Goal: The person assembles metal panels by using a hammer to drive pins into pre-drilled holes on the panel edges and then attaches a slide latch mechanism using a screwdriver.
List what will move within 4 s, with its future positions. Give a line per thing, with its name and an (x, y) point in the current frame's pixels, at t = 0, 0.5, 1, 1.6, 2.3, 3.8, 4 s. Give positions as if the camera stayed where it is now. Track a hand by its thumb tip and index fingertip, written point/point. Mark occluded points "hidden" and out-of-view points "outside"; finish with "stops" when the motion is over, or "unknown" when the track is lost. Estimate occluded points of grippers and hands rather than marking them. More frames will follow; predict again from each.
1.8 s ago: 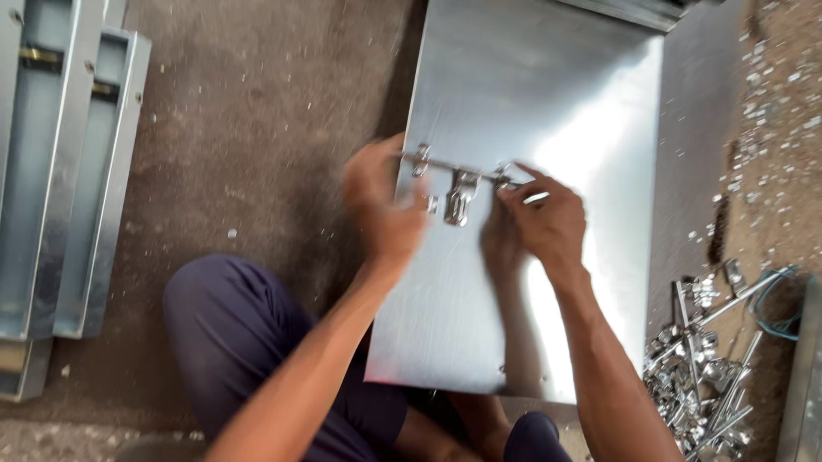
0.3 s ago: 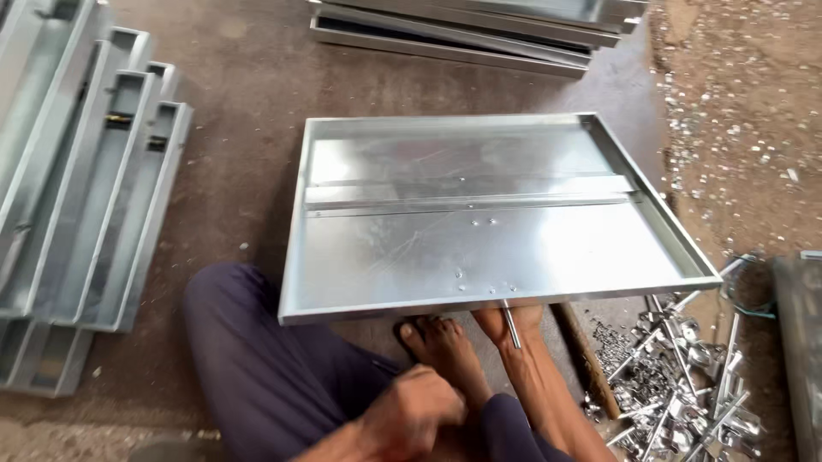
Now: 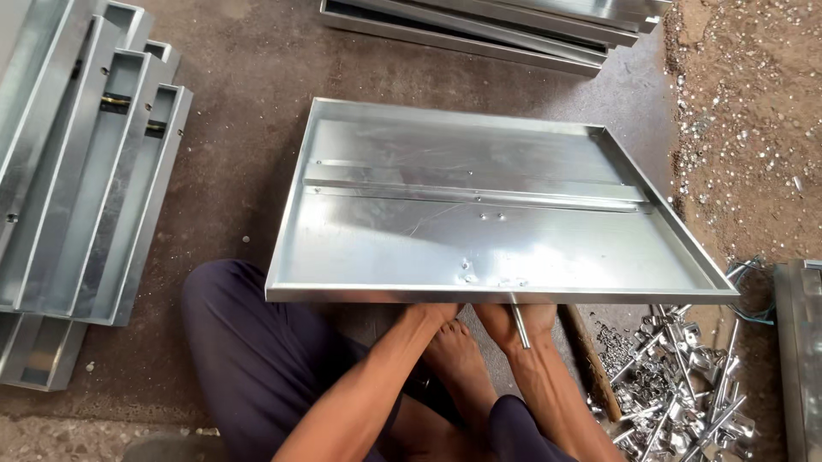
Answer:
steel door panel with latch fitted: (478, 203) (474, 132) (465, 150) (468, 176) (469, 170) (503, 172) (500, 165)
chrome slide latch bolt: (519, 322) (480, 236) (475, 268) (471, 312) (476, 303) (502, 301) (499, 288)
wooden-handled hammer: (588, 359) (588, 359) (587, 298) (621, 372) (525, 239) (615, 236) (604, 228)
left hand: (452, 253)/(466, 251) (435, 172)/(453, 162) (442, 197)/(455, 196) (447, 229)/(459, 230) (445, 225)/(455, 225) (458, 253)/(469, 253) (502, 302)/(503, 274)
right hand: (532, 265)/(512, 259) (458, 259)/(496, 231) (543, 265)/(579, 249) (614, 398)/(609, 407) (540, 281)/(536, 308) (571, 291)/(592, 290) (570, 288)/(590, 289)

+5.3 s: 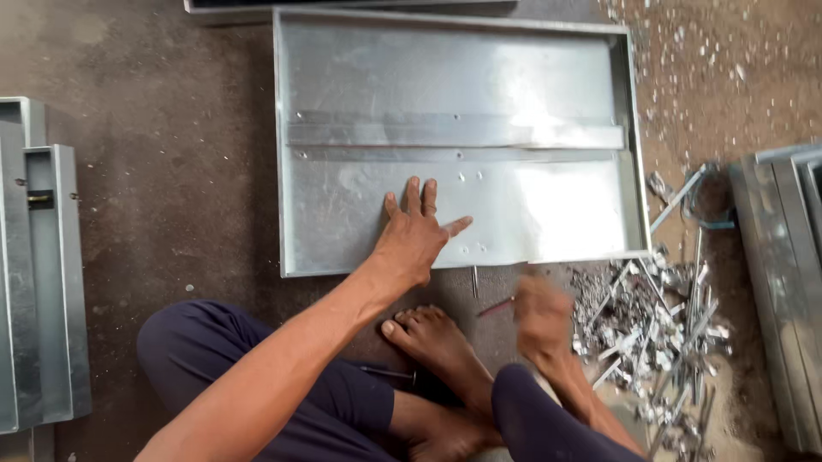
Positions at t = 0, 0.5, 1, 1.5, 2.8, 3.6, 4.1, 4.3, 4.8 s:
steel door panel with latch fitted: (459, 141) (435, 123) (549, 130) outside outside stops
chrome slide latch bolt: (475, 280) (468, 259) (744, 311) outside hidden hidden hidden hidden hidden
wooden-handled hammer: (537, 321) (558, 324) (557, 314) stops
plain steel door panel: hidden hidden hidden hidden hidden outside outside (459, 32) (454, 94)
dark iron block: hidden hidden hidden (454, 129) (454, 129) (454, 129) (454, 129) (460, 138) (474, 160)
left hand: (420, 267)/(472, 214) (420, 243)/(431, 232) (680, 264)/(744, 220) outside (568, 206)/(576, 181) (322, 262)/(326, 246) (363, 203)/(338, 134) (401, 231)/(392, 203) (391, 162)/(425, 166)
right hand: (534, 276)/(519, 293) (565, 378)/(574, 368) (791, 356)/(801, 291) outside outside (418, 299)/(409, 283) (427, 267)/(429, 257) (430, 274)/(430, 264) (448, 220)/(451, 170)

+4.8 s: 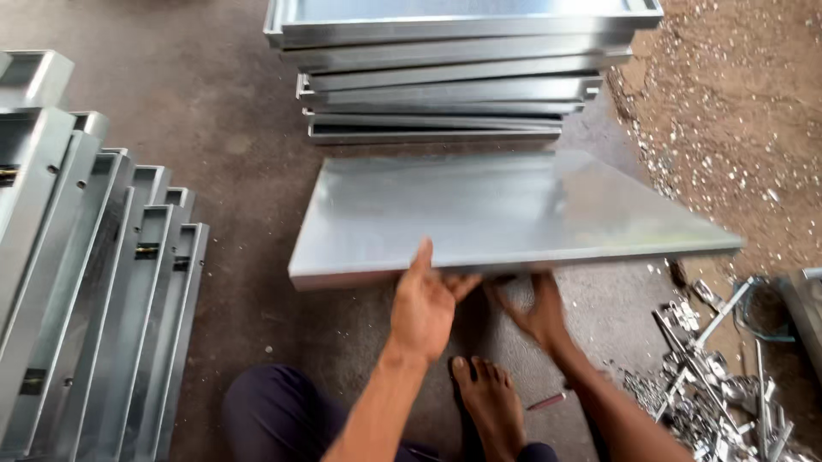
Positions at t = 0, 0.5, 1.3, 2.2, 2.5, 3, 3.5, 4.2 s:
wooden-handled hammer: (588, 432) (588, 432) hidden (633, 437) (664, 457) outside stops
plain steel door panel: (475, 216) (466, 208) (450, 229) (472, 225) stops
dark iron block: (501, 277) (447, 325) hidden hidden hidden hidden hidden hidden
left hand: (424, 247)/(448, 254) (418, 235)/(425, 238) (423, 312)/(416, 295) (607, 342)/(611, 337) (614, 357)/(609, 353) (660, 407)/(676, 392) (656, 394)/(645, 393) (654, 365)/(666, 380)
right hand: (473, 317)/(476, 275) (465, 344)/(448, 290) (564, 324)/(563, 333) (662, 461)/(671, 453) (681, 461)/(686, 446) outside (687, 400)/(701, 404) (723, 404)/(724, 416)

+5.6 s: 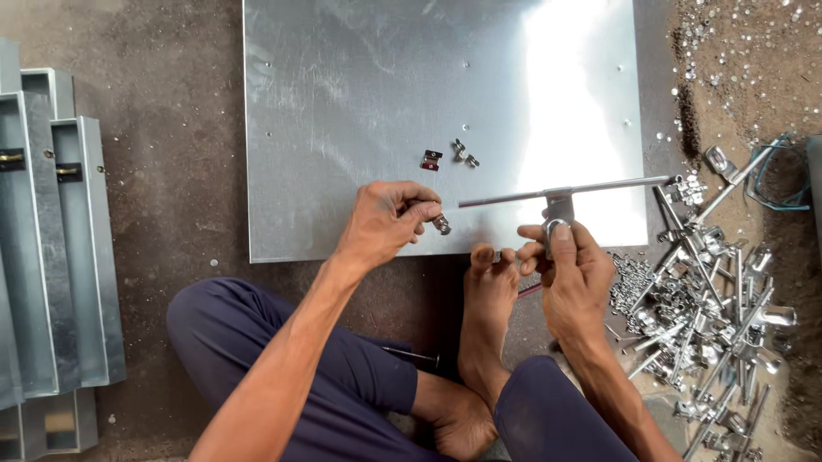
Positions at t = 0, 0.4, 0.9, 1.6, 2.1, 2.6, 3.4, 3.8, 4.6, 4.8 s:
chrome slide latch bolt: (561, 194) (557, 198) (573, 204) (526, 249) (473, 263) (502, 224) (455, 296) (459, 303) (462, 302) (467, 301)
small chrome guide bracket: (441, 225) (469, 213) (489, 217) (508, 253) (460, 279) (488, 239) (445, 194) (452, 204) (449, 194) (455, 199)
small chrome guide bracket: (465, 153) (465, 153) (465, 153) (479, 151) (490, 162) hidden hidden hidden hidden hidden
left hand: (439, 206)/(439, 203) (467, 195)/(466, 193) (491, 197)/(488, 197) (479, 160)/(473, 142) (495, 151)/(479, 164) (461, 203)/(468, 211) (442, 185)/(432, 186) (452, 195)/(434, 187) (439, 190)/(439, 192) (445, 192)/(445, 192)
right hand: (561, 227)/(534, 229) (577, 227)/(558, 228) (594, 235)/(573, 230) (565, 258)/(552, 268) (502, 263)/(508, 293) (531, 238)/(518, 260) (485, 292)/(490, 318) (492, 299)/(480, 306) (496, 296)/(488, 310) (498, 291)/(496, 308)

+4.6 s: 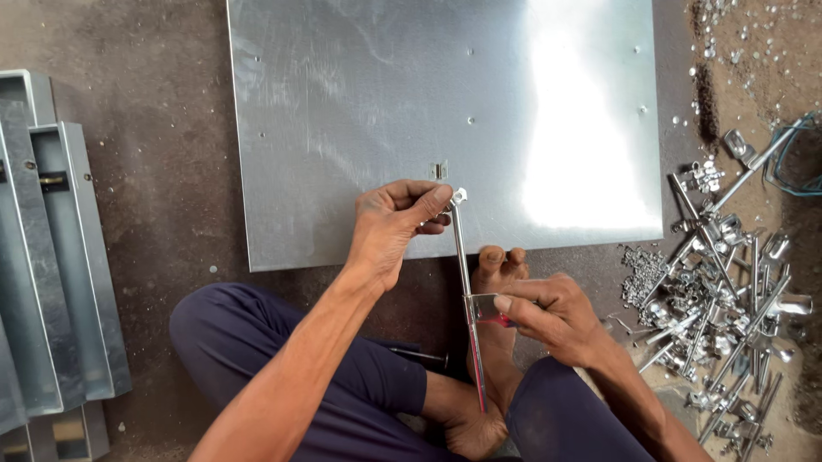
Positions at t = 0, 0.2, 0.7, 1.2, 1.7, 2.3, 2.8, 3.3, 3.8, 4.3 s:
chrome slide latch bolt: (470, 307) (475, 305) (485, 291) (544, 214) (542, 218) (469, 315) (571, 178) (544, 192) (502, 219) (511, 165)
small chrome guide bracket: (457, 196) (463, 201) (469, 197) (417, 157) (436, 168) (455, 210) (588, 157) (551, 174) (505, 204) (530, 152)
small chrome guide bracket: hidden hidden hidden hidden hidden hidden (450, 258) (458, 278) (471, 257) (483, 164)
small chrome latch staple: (439, 169) (439, 169) (439, 169) (439, 169) (439, 169) (439, 169) (439, 169) (439, 169) (439, 169) (488, 200)
left hand: (447, 193)/(446, 193) (453, 196)/(452, 194) (459, 188)/(461, 186) (403, 153)/(407, 154) (417, 169)/(424, 163) (442, 210)/(440, 177) (437, 263)/(442, 226) (432, 281)/(453, 246) (457, 254)/(466, 230) (472, 202)/(474, 192)
right hand: (506, 301)/(498, 314) (509, 296)/(506, 313) (521, 274)/(515, 293) (581, 233)/(553, 239) (574, 240)/(558, 256) (506, 304)/(492, 309) (600, 216)/(572, 228) (574, 222)/(549, 226) (541, 239)/(518, 250) (522, 207)/(505, 192)

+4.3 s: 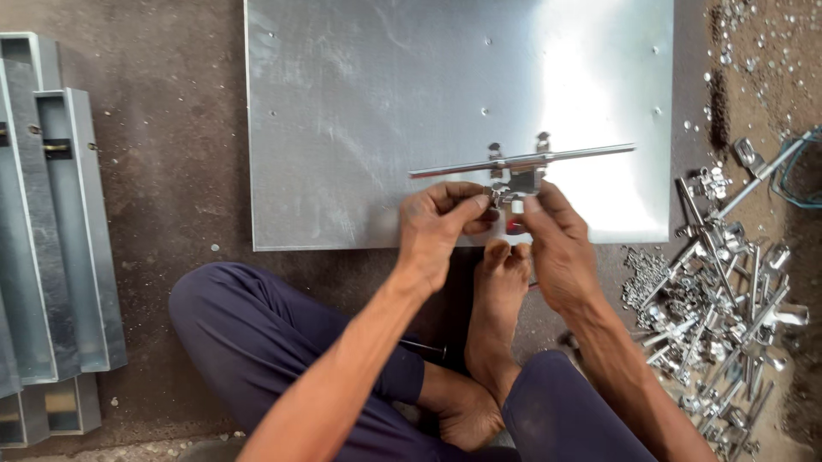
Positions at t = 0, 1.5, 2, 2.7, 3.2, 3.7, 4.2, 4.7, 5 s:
chrome slide latch bolt: (521, 162) (465, 210) (464, 214) (467, 209) stops
small chrome guide bracket: (542, 150) (465, 192) (467, 146) stops
small chrome guide bracket: (496, 159) (465, 228) stops
small chrome latch staple: (498, 195) hidden (497, 214) (505, 212) stops
short red pencil: (541, 283) (541, 283) (541, 283) (548, 250) (509, 233) (497, 239) (485, 239) (460, 238) (511, 164)
left hand: (481, 197)/(483, 187) (458, 210)/(450, 194) (468, 148)/(451, 123) (463, 227)/(467, 124) (464, 222)/(470, 125) (465, 220)/(470, 126) (465, 219)/(468, 126) stops
right hand: (531, 205)/(514, 189) (511, 230)/(487, 197) (517, 241)/(501, 214) (544, 258)/(545, 245) (504, 239)/(504, 222) (496, 242)/(497, 225) (485, 244)/(485, 226) (458, 241)/(455, 222) (504, 164)/(508, 155)

